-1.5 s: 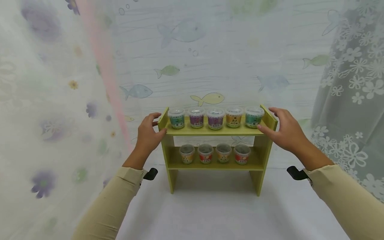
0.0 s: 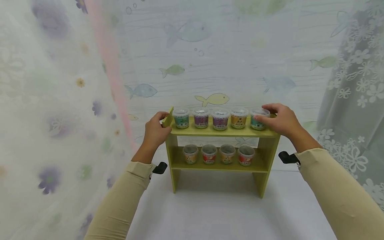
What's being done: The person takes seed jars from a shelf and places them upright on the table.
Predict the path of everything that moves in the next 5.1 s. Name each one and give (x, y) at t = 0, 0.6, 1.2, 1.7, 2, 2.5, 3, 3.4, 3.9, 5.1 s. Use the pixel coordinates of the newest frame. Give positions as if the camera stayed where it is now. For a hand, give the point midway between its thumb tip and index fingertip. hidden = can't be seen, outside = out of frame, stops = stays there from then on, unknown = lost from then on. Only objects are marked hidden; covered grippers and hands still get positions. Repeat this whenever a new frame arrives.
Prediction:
seed jar with teal label: (260, 119) (260, 120) (261, 122) (258, 123) (253, 124) (239, 136) (226, 150) (216, 158) (208, 169) (188, 187)
right hand: (256, 111) (255, 114) (255, 115) (252, 115) (247, 119) (233, 130) (220, 145) (212, 154) (202, 166) (184, 183)

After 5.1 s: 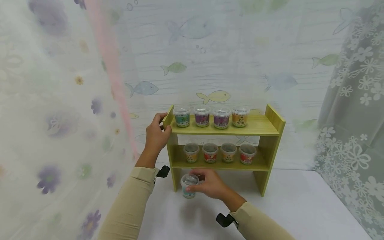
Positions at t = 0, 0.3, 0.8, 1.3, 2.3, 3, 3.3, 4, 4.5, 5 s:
seed jar with teal label: (190, 185) (186, 189) (183, 198) (182, 200) (183, 204) stops
right hand: (185, 181) (182, 185) (178, 196) (176, 200) (177, 201) (183, 181) (187, 175) (195, 161) (205, 147) (217, 137)

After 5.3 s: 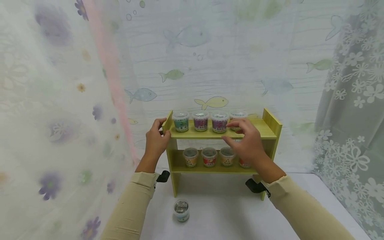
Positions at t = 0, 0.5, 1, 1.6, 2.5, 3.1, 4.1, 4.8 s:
seed jar with orange label: (238, 119) (238, 119) (238, 119) (238, 121) (238, 121) (240, 122) (241, 124) (242, 126)
right hand: (223, 132) (235, 116) (232, 111) (232, 111) (232, 113) (234, 114) (235, 116) (236, 118)

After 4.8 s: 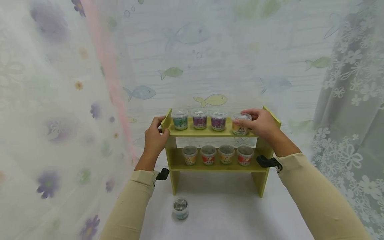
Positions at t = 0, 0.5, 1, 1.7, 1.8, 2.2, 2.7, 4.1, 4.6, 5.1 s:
seed jar with orange label: (241, 124) (242, 125) (241, 128) (235, 146) (232, 151) (221, 169) (210, 187) (200, 206) (200, 208) (199, 209)
right hand: (235, 117) (236, 118) (235, 120) (229, 139) (226, 144) (216, 165) (204, 183) (195, 202) (195, 205) (194, 206)

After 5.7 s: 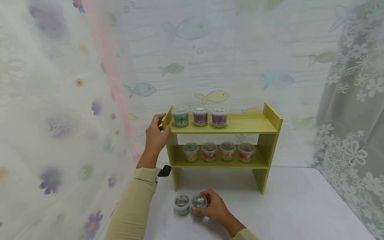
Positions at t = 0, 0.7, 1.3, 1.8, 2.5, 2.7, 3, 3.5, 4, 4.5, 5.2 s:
right hand: (195, 202) (195, 202) (196, 199) (196, 191) (200, 174) (202, 170) (205, 162) (206, 153) (209, 143) (214, 130) (218, 113)

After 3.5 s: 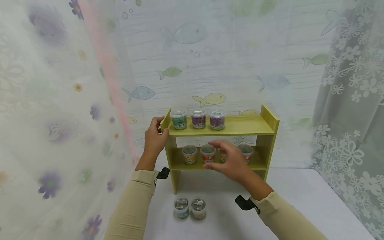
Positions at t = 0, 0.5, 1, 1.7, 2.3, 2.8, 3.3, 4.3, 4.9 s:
right hand: (204, 155) (207, 144) (212, 131) (215, 115) (215, 112) stops

